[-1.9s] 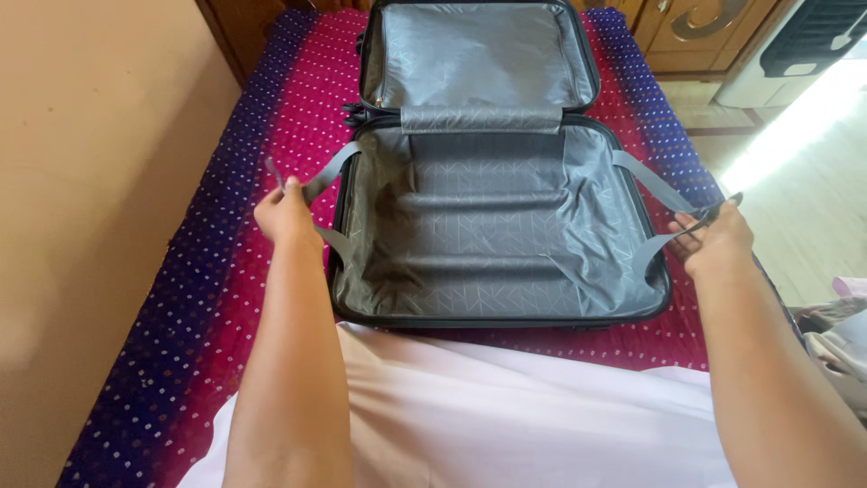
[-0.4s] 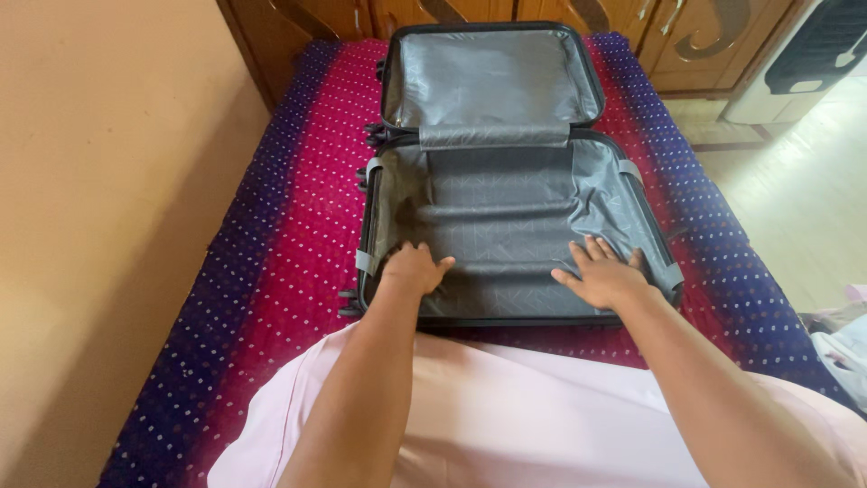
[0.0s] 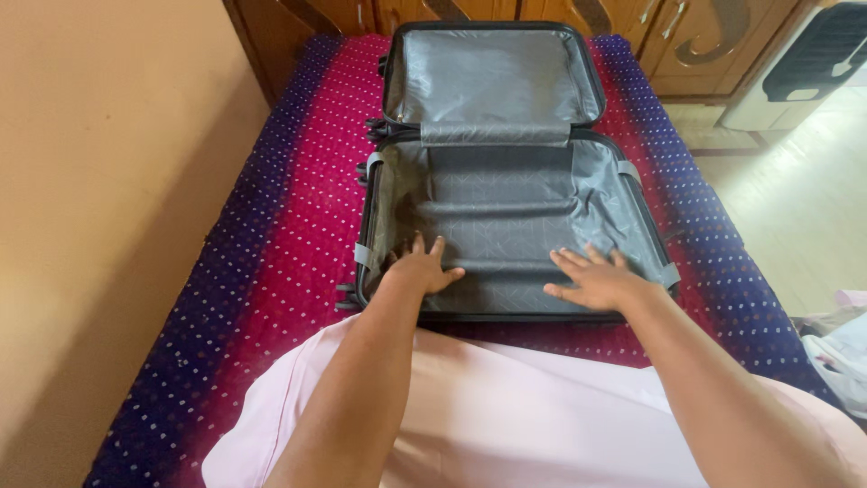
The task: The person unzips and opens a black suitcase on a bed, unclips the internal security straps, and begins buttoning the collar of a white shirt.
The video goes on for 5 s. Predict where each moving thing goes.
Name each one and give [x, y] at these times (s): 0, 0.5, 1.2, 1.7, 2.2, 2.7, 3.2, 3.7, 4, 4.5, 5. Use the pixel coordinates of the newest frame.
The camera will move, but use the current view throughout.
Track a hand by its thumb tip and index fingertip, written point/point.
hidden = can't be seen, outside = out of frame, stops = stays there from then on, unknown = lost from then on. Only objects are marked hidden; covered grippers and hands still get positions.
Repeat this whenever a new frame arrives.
white patterned shirt: [841, 359] [841, 359] [841, 359] [841, 359] outside outside outside outside outside [651, 65] [516, 184]
left hand: [465, 272]/[440, 238] [514, 247]/[493, 209] [796, 203]/[770, 139] outside outside outside outside outside outside outside [382, 77]/[381, 52]
right hand: [548, 290]/[554, 254] [552, 277]/[563, 230] [829, 273]/outside outside outside outside outside outside outside outside [681, 19]/outside

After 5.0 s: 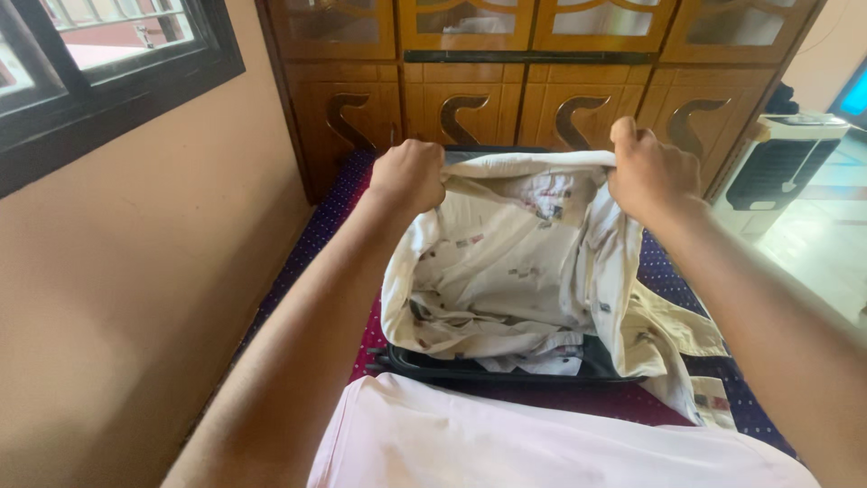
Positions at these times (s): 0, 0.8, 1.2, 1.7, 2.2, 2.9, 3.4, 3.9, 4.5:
white patterned shirt: [522, 264] [549, 292] [564, 283] [593, 313] [574, 293] [608, 274] [660, 206] [573, 344] [507, 337]
left hand: [436, 191]/[437, 177] [534, 290]/[530, 218] [493, 204]/[492, 199] [580, 219]/[557, 208] [527, 111]/[540, 95] [464, 94]/[465, 81] outside [446, 167]/[444, 161] [493, 277]/[478, 258]
right hand: [619, 167]/[623, 136] [550, 252]/[538, 240] [607, 241]/[600, 230] [608, 188]/[583, 183] [578, 203]/[602, 179] [772, 104]/[768, 111] outside [715, 146]/[719, 151] [539, 272]/[558, 231]

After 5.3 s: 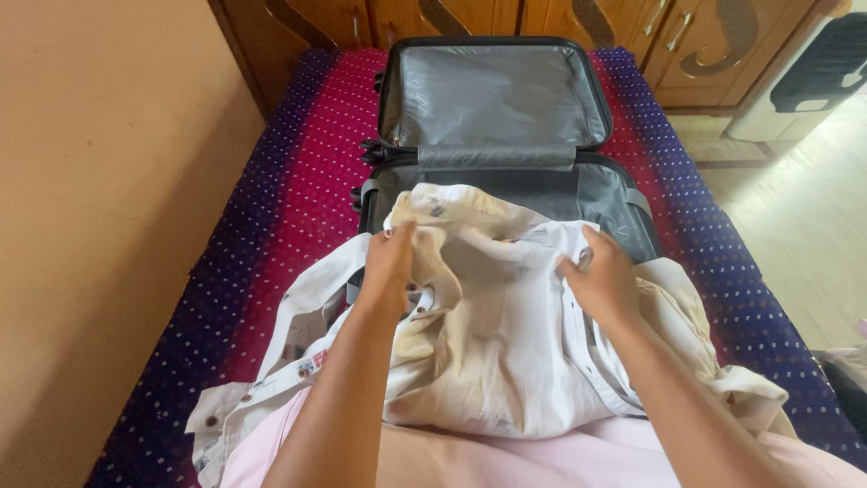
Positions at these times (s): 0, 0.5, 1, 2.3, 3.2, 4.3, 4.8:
white patterned shirt: [494, 325] [503, 351] [503, 355] [495, 353] [504, 357] stops
left hand: [409, 220]/[416, 236] [476, 326]/[482, 301] [497, 303]/[490, 281] [484, 274]/[478, 274] [512, 275]/[510, 279] [513, 271]/[511, 266] [521, 271]/[516, 273]
right hand: [561, 259]/[581, 228] [549, 281]/[538, 258] [546, 281]/[547, 279] [519, 297]/[524, 291] [525, 283]/[519, 261] stops

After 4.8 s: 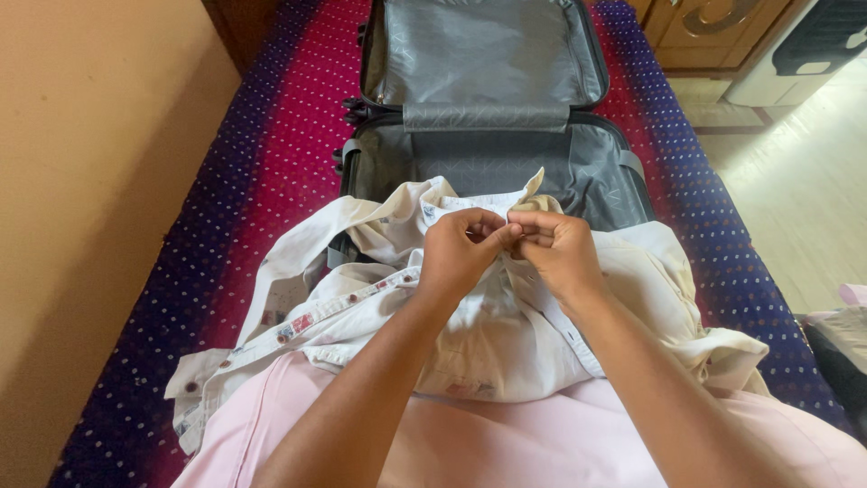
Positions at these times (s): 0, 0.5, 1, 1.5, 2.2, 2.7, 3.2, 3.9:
left hand: [508, 230]/[502, 232] [498, 226]/[497, 232] [499, 221]/[483, 207] [488, 216]/[472, 211] [477, 220]/[461, 246] [493, 239]/[473, 231] [486, 226]/[481, 223] [493, 232]/[486, 231]
right hand: [515, 240]/[509, 216] [507, 242]/[502, 223] [508, 234]/[501, 221] [503, 252]/[504, 237] [513, 248]/[517, 218] [525, 225]/[518, 227] [516, 242]/[520, 238] [514, 238]/[505, 228]

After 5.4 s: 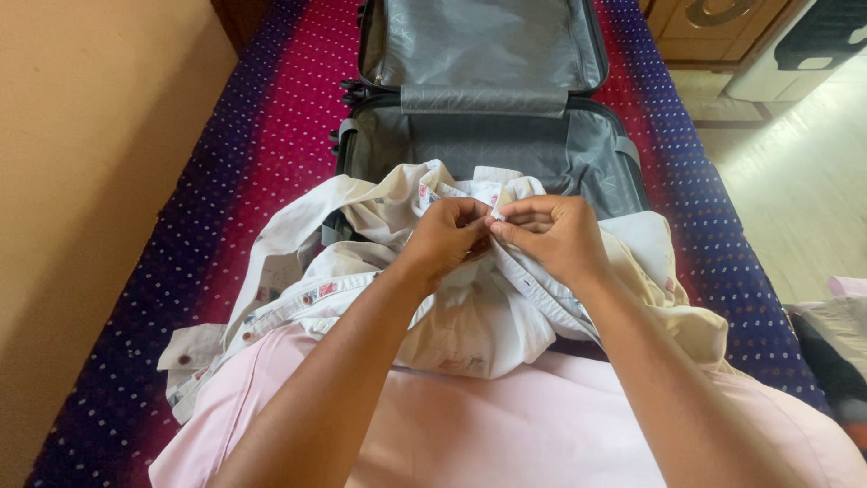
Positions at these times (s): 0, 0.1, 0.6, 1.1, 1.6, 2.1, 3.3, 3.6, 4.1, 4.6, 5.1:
white patterned shirt: [477, 291] [477, 292] [485, 290] [496, 268] [485, 275] [488, 282] [491, 280] stops
left hand: [493, 217]/[497, 227] [493, 215]/[497, 226] [489, 198]/[483, 195] [473, 192]/[454, 171] [472, 203]/[476, 218] [506, 216]/[493, 215] [502, 217]/[495, 218] [503, 224]/[494, 224] [504, 224]/[500, 222] [502, 210]/[499, 221] [496, 210]/[497, 217]
right hand: [500, 227]/[500, 214] [507, 222]/[501, 210] [518, 246]/[516, 232] [588, 173]/[581, 150] [540, 211]/[527, 208] [525, 225]/[529, 147] [523, 214]/[519, 182] [521, 215]/[520, 185] [517, 218]/[516, 206] [510, 228]/[509, 204] [504, 224]/[505, 204]

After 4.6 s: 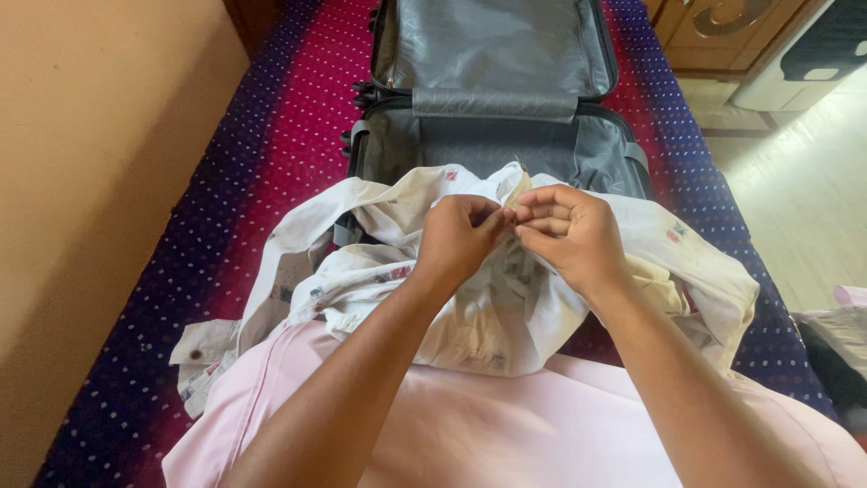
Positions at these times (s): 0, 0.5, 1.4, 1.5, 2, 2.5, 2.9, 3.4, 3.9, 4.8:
left hand: [512, 212]/[509, 223] [506, 213]/[507, 220] [508, 219]/[511, 220] [515, 233]/[513, 221] [507, 230]/[510, 214] [512, 220]/[516, 210] [521, 225]/[513, 213] [512, 227]/[511, 214] [512, 228]/[513, 219] [514, 214]/[510, 212]

